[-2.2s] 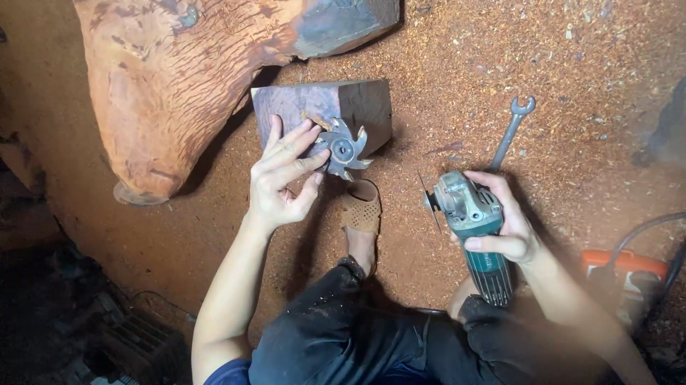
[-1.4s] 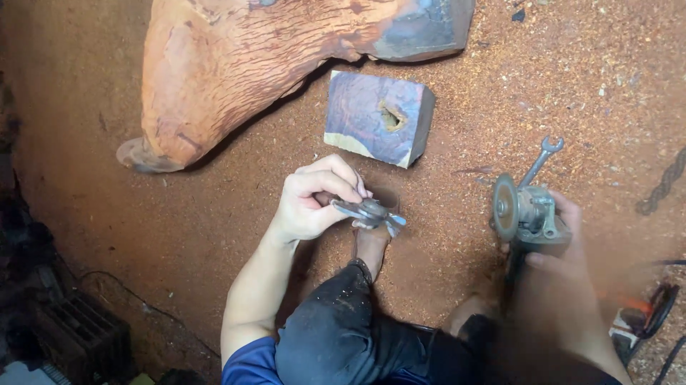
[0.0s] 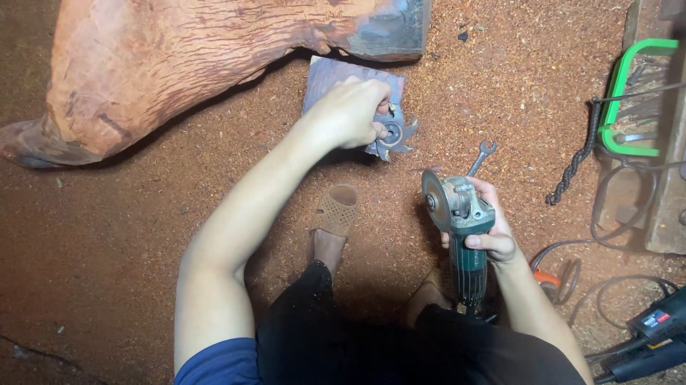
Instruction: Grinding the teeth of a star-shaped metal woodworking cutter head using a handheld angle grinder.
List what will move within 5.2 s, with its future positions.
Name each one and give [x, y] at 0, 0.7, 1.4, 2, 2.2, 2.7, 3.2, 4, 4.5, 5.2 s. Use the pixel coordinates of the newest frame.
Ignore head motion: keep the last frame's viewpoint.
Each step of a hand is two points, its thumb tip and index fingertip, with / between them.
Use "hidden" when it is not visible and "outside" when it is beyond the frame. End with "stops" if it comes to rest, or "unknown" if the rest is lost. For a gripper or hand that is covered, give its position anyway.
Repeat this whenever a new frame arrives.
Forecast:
green angle grinder: [464, 227] [452, 220] [442, 213] [460, 224] [463, 224] [446, 217] [440, 215] stops
left hand: [384, 135]/[376, 115] [380, 154]/[389, 122] [382, 155]/[388, 126] [374, 151]/[379, 132] [377, 149]/[388, 128] [387, 156]/[386, 132] stops
right hand: [470, 245]/[472, 177] [451, 233]/[449, 168] [441, 227]/[441, 162] [463, 243]/[469, 179] [465, 240]/[471, 176] [443, 235]/[446, 170] [435, 231]/[439, 165] [431, 229]/[438, 166] [430, 232]/[438, 167] [429, 235]/[438, 169]

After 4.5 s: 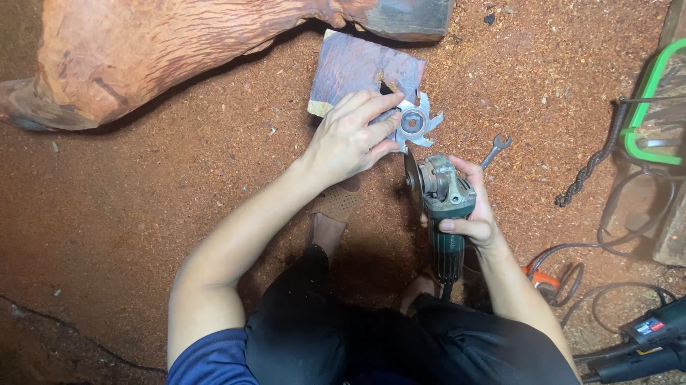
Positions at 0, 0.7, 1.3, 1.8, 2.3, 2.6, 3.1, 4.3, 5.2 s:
star-shaped metal cutter head: [413, 122] [413, 122] [413, 122] [414, 122] [414, 121] [413, 122] [414, 122] [413, 124] [391, 148]
green angle grinder: [446, 209] [445, 211] [445, 208] [446, 210] [446, 209] [446, 210] [443, 206] [453, 225] [488, 227]
left hand: [403, 144]/[398, 119] [403, 145]/[398, 118] [403, 144]/[400, 119] [403, 144]/[400, 118] [403, 143]/[400, 118] [403, 143]/[400, 118] [403, 144]/[399, 118] [402, 143]/[398, 123] [384, 148]/[384, 142]
right hand: [438, 228]/[452, 161] [436, 231]/[452, 162] [436, 228]/[451, 160] [434, 231]/[451, 160] [434, 228]/[452, 158] [433, 229]/[451, 159] [431, 226]/[448, 158] [450, 239]/[465, 178] [487, 247]/[506, 187]

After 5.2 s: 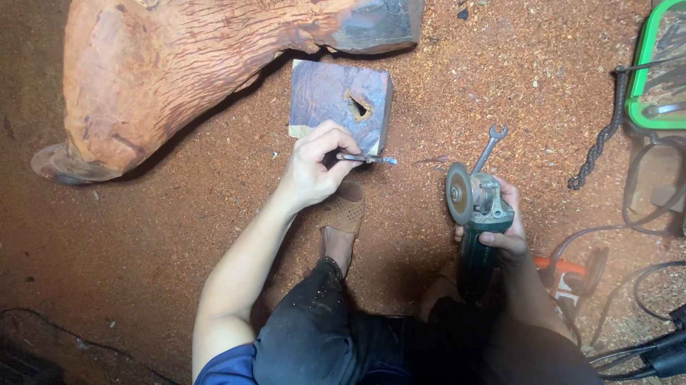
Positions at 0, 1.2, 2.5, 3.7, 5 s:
star-shaped metal cutter head: [367, 158] [361, 186] [378, 134] stops
green angle grinder: [481, 221] [483, 225] [460, 221] [434, 214] [432, 208]
left hand: [361, 159]/[358, 154] [350, 178]/[349, 187] [372, 158]/[375, 113] [371, 158]/[372, 120] [373, 164]/[371, 118]
right hand: [482, 241]/[496, 178] [485, 245]/[503, 182] [455, 242]/[461, 173] [427, 233]/[430, 163] [431, 228]/[428, 162]

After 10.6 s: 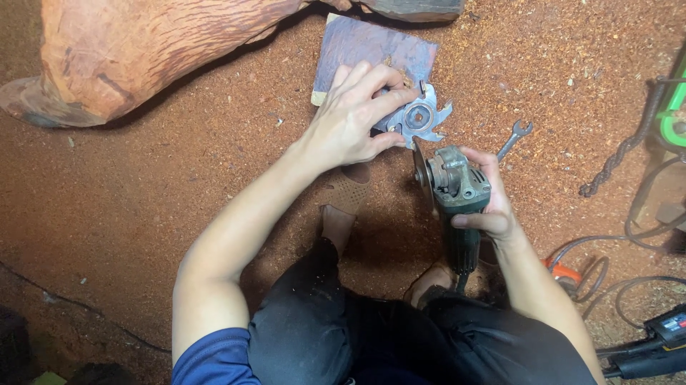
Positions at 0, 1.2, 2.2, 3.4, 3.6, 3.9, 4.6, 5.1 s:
star-shaped metal cutter head: [418, 117] [417, 117] [416, 117] [410, 118] [412, 125] [395, 179] [409, 121] [396, 105]
green angle grinder: [458, 202] [459, 205] [458, 203] [515, 228] [520, 228] [522, 227] [517, 230] [515, 231]
left hand: [405, 150]/[414, 94] [405, 148]/[414, 95] [404, 150]/[412, 95] [402, 122]/[391, 100] [402, 130]/[391, 117] [392, 185]/[371, 168] [398, 126]/[382, 88] [389, 123]/[381, 86]
right hand: [455, 224]/[463, 155] [455, 227]/[464, 157] [454, 225]/[463, 155] [520, 248]/[550, 185] [525, 248]/[551, 184] [526, 251]/[553, 185] [521, 252]/[554, 195] [519, 253]/[553, 193]

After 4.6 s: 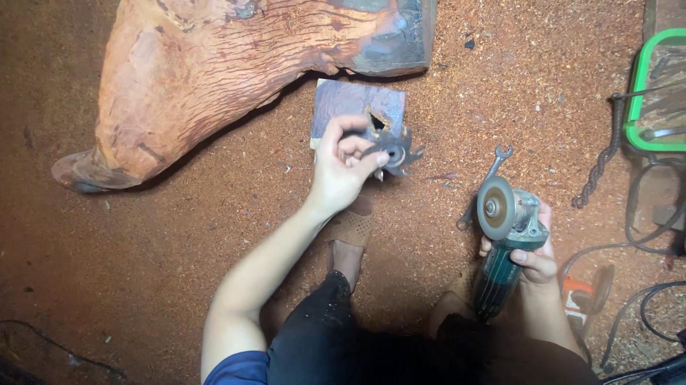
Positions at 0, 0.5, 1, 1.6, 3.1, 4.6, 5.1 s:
star-shaped metal cutter head: [391, 153] [381, 142] [380, 143] [380, 142] [395, 158] [396, 149] [395, 150]
green angle grinder: [507, 240] [505, 241] [505, 235] [508, 236] [496, 231] [456, 221] [452, 220]
left hand: [383, 158]/[366, 130] [377, 157]/[367, 128] [372, 175]/[369, 128] [363, 174]/[368, 130] [389, 172]/[396, 161] stops
right hand: [514, 258]/[533, 203] [512, 260]/[533, 202] [512, 253]/[528, 195] [515, 254]/[530, 195] [489, 255]/[504, 192] [453, 239]/[449, 174] [450, 239]/[447, 173]

